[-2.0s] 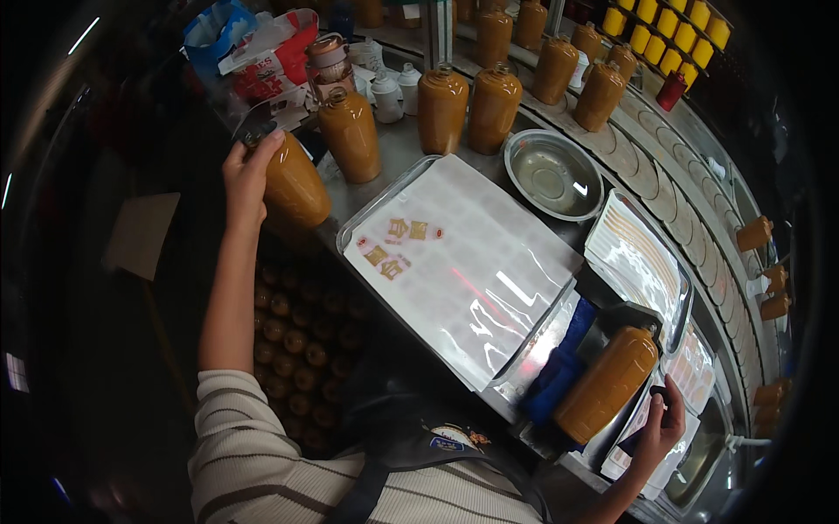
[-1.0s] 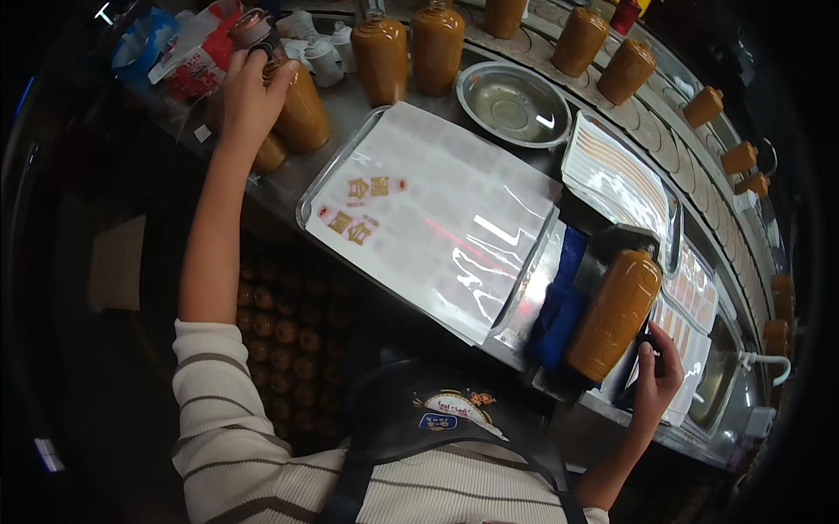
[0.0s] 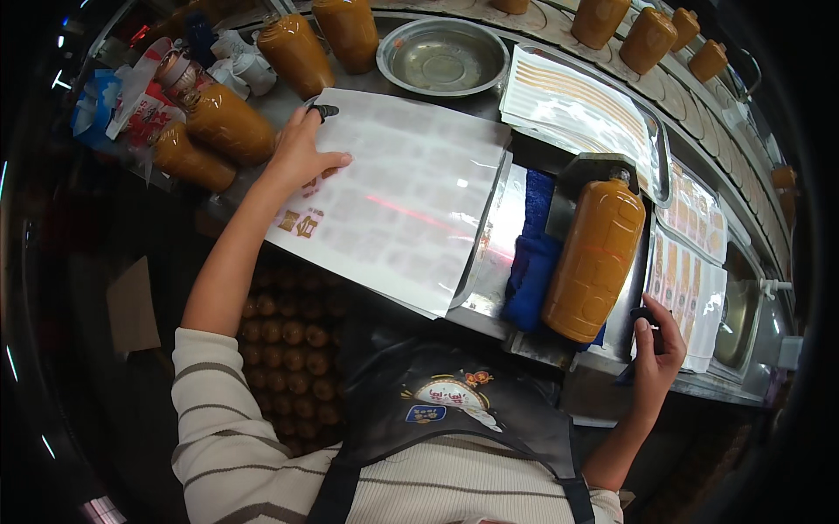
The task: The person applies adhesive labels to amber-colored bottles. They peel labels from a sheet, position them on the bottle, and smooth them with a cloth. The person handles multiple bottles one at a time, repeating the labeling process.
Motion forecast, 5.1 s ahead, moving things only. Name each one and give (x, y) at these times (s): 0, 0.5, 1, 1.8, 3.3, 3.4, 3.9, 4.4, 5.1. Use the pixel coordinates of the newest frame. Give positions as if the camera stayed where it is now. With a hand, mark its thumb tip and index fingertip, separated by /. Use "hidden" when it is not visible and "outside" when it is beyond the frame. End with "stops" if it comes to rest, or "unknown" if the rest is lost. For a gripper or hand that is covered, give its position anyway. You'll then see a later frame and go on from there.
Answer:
gold character label: (321, 177) (352, 116) (475, 231) (578, 247) (583, 248) (583, 249) (586, 248) stops
dark blue squeegee: (629, 369) (619, 363) (599, 327) (599, 312) (596, 322) (596, 322) (593, 323) (600, 315) (600, 317)
left hand: (343, 154)/(326, 120) (370, 88)/(368, 82) (482, 224)/(489, 184) (610, 210)/(610, 195) (608, 205)/(611, 190) (608, 204)/(613, 191) (606, 201)/(610, 186) (599, 252)/(580, 185) (597, 252)/(582, 182)
right hand: (641, 321)/(647, 297) (626, 322)/(636, 295) (570, 334)/(617, 273) (597, 274)/(615, 231) (594, 278)/(615, 234) (595, 277)/(617, 234) (594, 277)/(619, 234) (607, 251)/(620, 226) (605, 253)/(622, 227)

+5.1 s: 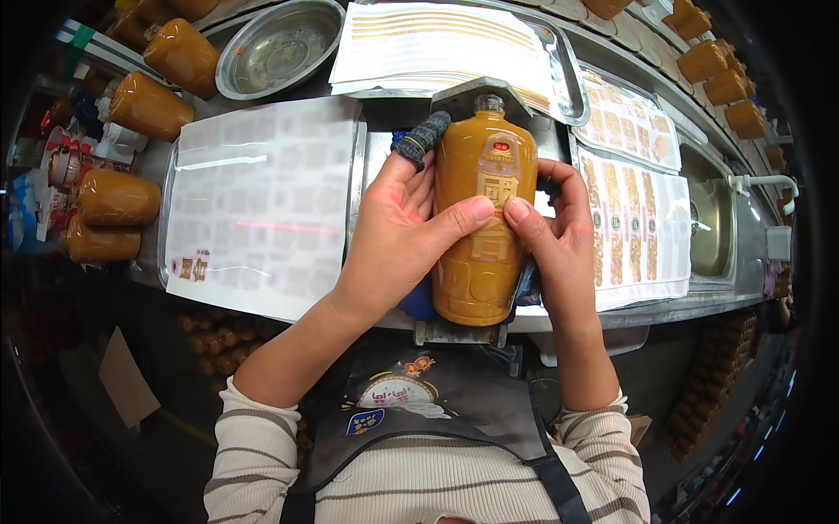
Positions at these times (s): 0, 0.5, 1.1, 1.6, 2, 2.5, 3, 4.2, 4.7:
dark blue squeegee: (528, 280) (534, 240) (534, 235) (539, 240) (539, 237) (535, 232) (534, 298) stops
left hand: (490, 206)/(454, 126) (492, 149)/(478, 115) (485, 133)/(479, 122) (503, 125)/(485, 124) (493, 130)/(484, 121) (496, 134)/(487, 120) (482, 217)/(453, 173) (485, 219)/(459, 178) (489, 224)/(456, 178)
right hand: (508, 202)/(532, 163) (513, 150)/(528, 127) (512, 143)/(512, 132) (516, 156)/(511, 136) (512, 149)/(514, 135) (512, 144)/(514, 137) (523, 219)/(533, 171) (517, 218)/(529, 177) (511, 222)/(530, 176)

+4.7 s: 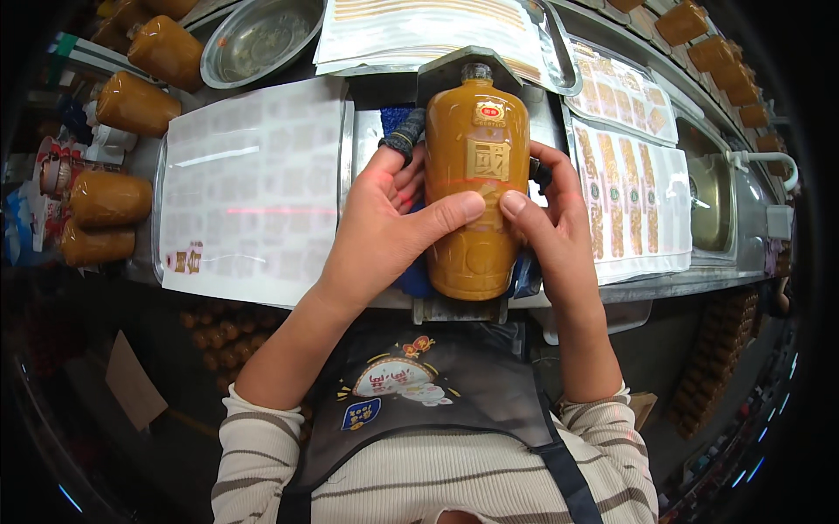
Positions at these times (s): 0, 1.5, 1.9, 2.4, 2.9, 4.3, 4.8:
dark blue squeegee: (527, 269) (538, 235) (542, 105) (473, 274) (565, 195) (510, 278) (508, 282)
left hand: (479, 193)/(444, 150) (471, 182)/(433, 151) (482, 212)/(438, 180) (441, 203)/(427, 164) (476, 207)/(437, 144) (455, 259)/(445, 215) (477, 238)/(455, 205)
right hand: (504, 192)/(522, 146) (523, 232)/(548, 195) (533, 99)/(543, 70) (486, 307)/(460, 304) (561, 189)/(577, 184) (497, 213)/(525, 200) (494, 222)/(523, 204)

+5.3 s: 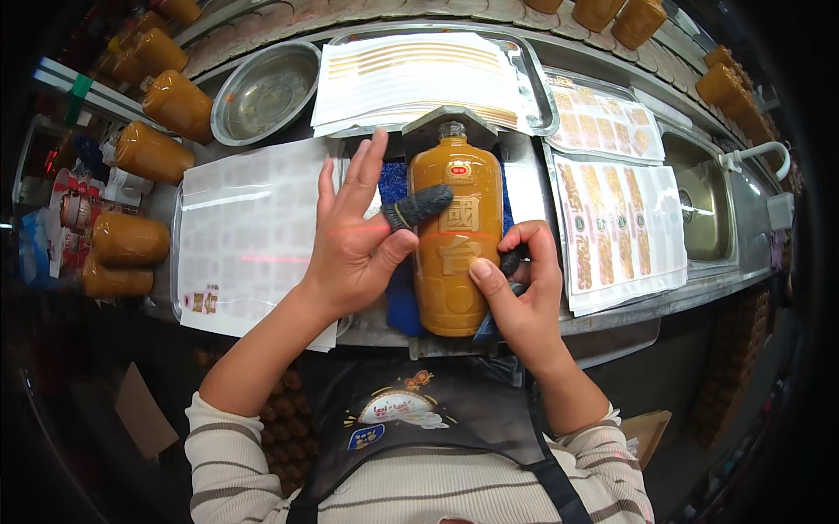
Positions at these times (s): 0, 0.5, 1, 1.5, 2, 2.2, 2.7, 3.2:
dark blue squeegee: (490, 322) (490, 322) (491, 317) (509, 308) (437, 196) (441, 358) (540, 237) (535, 255)
left hand: (427, 241)/(393, 241) (453, 217)/(413, 210) (452, 211)/(417, 209) (452, 239)/(418, 230) (416, 327)/(418, 280) (379, 275)/(375, 225) (443, 225)/(436, 203) (468, 317)/(445, 278)
right hand: (474, 263)/(503, 247) (474, 262)/(504, 250) (473, 259)/(502, 246) (495, 247)/(506, 244) (463, 241)/(452, 223) (461, 358)/(449, 350) (535, 234)/(555, 220) (535, 257)/(551, 224)

